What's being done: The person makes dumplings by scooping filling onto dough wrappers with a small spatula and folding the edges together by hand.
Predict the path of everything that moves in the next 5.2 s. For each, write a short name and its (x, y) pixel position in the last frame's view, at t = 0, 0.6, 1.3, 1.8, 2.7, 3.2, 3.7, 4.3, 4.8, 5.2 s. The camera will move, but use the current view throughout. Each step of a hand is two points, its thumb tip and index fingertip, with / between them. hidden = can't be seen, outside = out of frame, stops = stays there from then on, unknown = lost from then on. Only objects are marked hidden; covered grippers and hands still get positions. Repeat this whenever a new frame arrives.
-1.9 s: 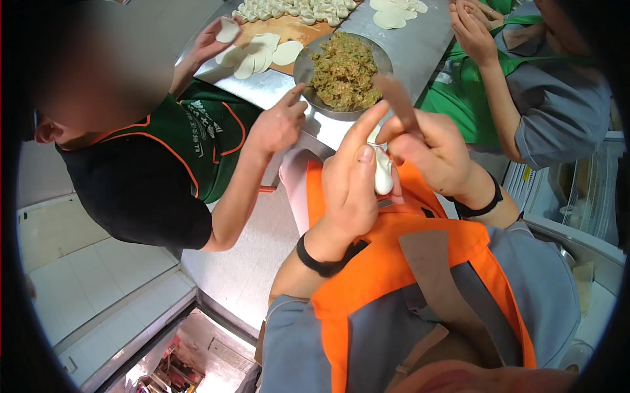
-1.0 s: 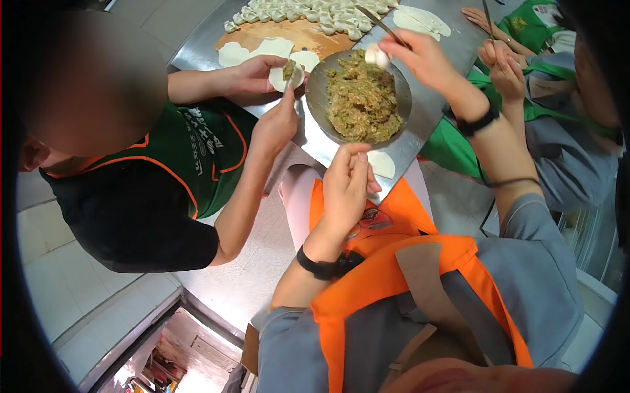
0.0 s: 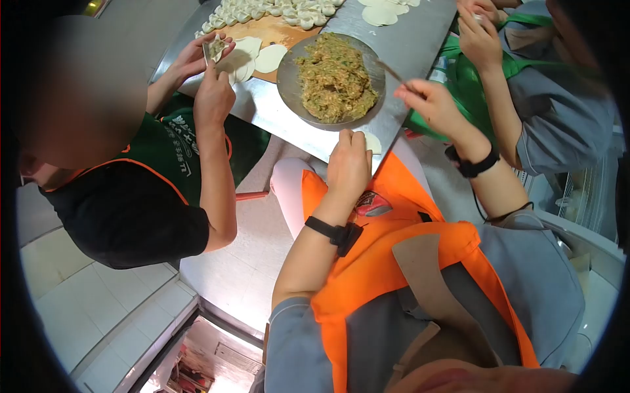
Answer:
small metal spatula: (396, 77) (399, 121) (390, 119) (369, 117) (374, 121) (359, 150) (368, 132) (369, 140) (369, 124) (404, 123)
round dumpling wrapper: (369, 144) (388, 154) (384, 153) (353, 135) (356, 137) (338, 141) (330, 146) (345, 141) (364, 158) (366, 181)
left hand: (368, 150)/(363, 145) (380, 148)/(374, 140) (384, 149)/(389, 145) (330, 117)/(351, 116) (333, 123)/(354, 120) (315, 138)/(338, 123) (307, 143)/(328, 129) (323, 133)/(346, 124) (347, 151)/(376, 142) (394, 185)/(379, 164)
right hand: (402, 95)/(400, 97) (392, 149)/(385, 135) (392, 140)/(389, 143) (389, 128)/(380, 119) (395, 130)/(384, 122) (384, 159)/(373, 155) (391, 146)/(380, 137) (397, 149)/(391, 143) (386, 149)/(385, 144) (390, 163)/(385, 156)

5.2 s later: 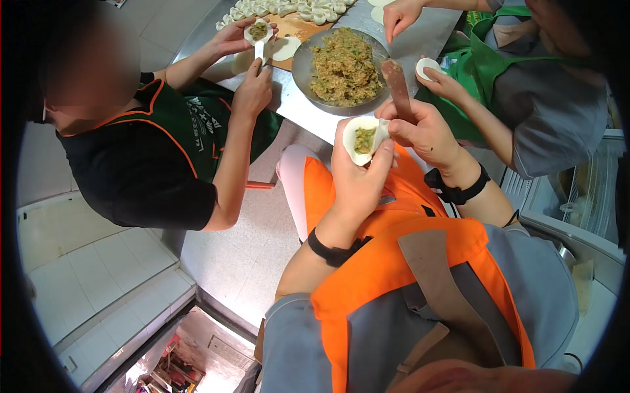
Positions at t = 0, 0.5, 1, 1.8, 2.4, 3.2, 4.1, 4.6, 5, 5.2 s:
small metal spatula: (398, 90) (412, 127) (385, 142) (383, 70) outside (399, 8) (388, 97) (383, 105) (365, 103) (360, 100)
round dumpling wrapper: (364, 140) (391, 148) (394, 187) (366, 121) (306, 8) hidden hidden hidden hidden hidden
round dumpling wrapper: hidden hidden hidden hidden hidden hidden (375, 127) (368, 132) (353, 142) (346, 123)
small stack of dough wrappers: hidden hidden hidden hidden hidden (388, 19) (376, 120) stops
left hand: (389, 141)/(376, 125) (379, 133)/(399, 129) (380, 160)/(395, 159) (356, 125)/(352, 125) (315, 115)/(317, 109) (342, 126)/(346, 124) (367, 151)/(371, 150) (357, 142)/(362, 140) (352, 135)/(358, 130) (337, 114)/(347, 109)
right hand: (386, 125)/(382, 120) (392, 136)/(395, 126) (389, 163)/(384, 150) (371, 107)/(369, 112) (310, 3)/(312, 2) (392, 15)/(411, 20) (383, 118)/(385, 116) (376, 130)/(378, 128) (382, 115)/(373, 107) (380, 109)/(371, 99)

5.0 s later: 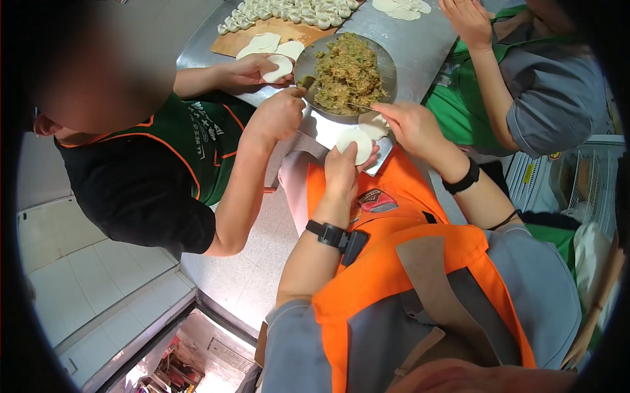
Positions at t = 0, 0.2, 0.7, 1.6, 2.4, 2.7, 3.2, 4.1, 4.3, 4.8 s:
small metal spatula: (366, 106) (362, 104) (366, 117) (363, 124) (356, 108) (358, 136) (382, 107) (393, 149) (396, 163) (401, 132)
round dumpling wrapper: (354, 146) (347, 127) (344, 125) (331, 126) (341, 116) (351, 120) (365, 145) (410, 202) (410, 214) (394, 172)
left hand: (353, 139)/(359, 134) (338, 118)/(349, 113) (329, 111)/(343, 111) (311, 120)/(334, 110) (319, 107)/(339, 99) (324, 115)/(349, 102) (373, 143)/(376, 131) (397, 172)/(431, 182) (395, 179)/(421, 187) (393, 151)/(394, 123)
right hand: (383, 119)/(375, 111) (382, 112)/(372, 103) (387, 122)/(378, 114) (393, 133)/(382, 125) (390, 123)/(380, 112) (381, 129)/(377, 123) (384, 131)/(381, 124) (403, 182)/(403, 163) (406, 189)/(401, 175) (404, 150)/(399, 151)

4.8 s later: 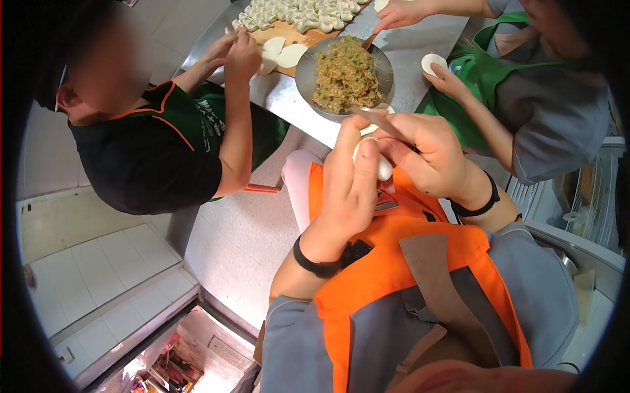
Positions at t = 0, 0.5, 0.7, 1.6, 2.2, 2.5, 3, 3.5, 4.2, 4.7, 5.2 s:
small metal spatula: (382, 125) (402, 99) (378, 90) (398, 82) (406, 79) (385, 112) (379, 117) (371, 120) (368, 105) (356, 126) (354, 136)
round dumpling wrapper: (376, 162) (371, 127) (362, 123) (315, 18) hidden hidden hidden hidden hidden hidden hidden
round dumpling wrapper: hidden hidden hidden (368, 122) (366, 125) (362, 134) (375, 147) (369, 153) (351, 128) (335, 128) (350, 129)
left hand: (372, 141)/(377, 118) (370, 140)/(359, 127) (355, 126)/(346, 115) (353, 129)/(352, 128) (360, 137)/(355, 138) (359, 136)/(354, 132) (368, 136)/(367, 131) (368, 149)/(370, 146) (342, 117)/(356, 117) (316, 123)/(337, 116) (327, 121)/(349, 115)
right hand: (384, 141)/(380, 142) (389, 120)/(379, 113) (369, 117)/(367, 112) (314, 17)/(321, 17) (405, 87)/(401, 93) (390, 129)/(392, 137) (378, 139)/(376, 137) (376, 144)/(379, 142) (386, 111)/(380, 107) (380, 138)/(370, 125) (377, 136)/(377, 132)

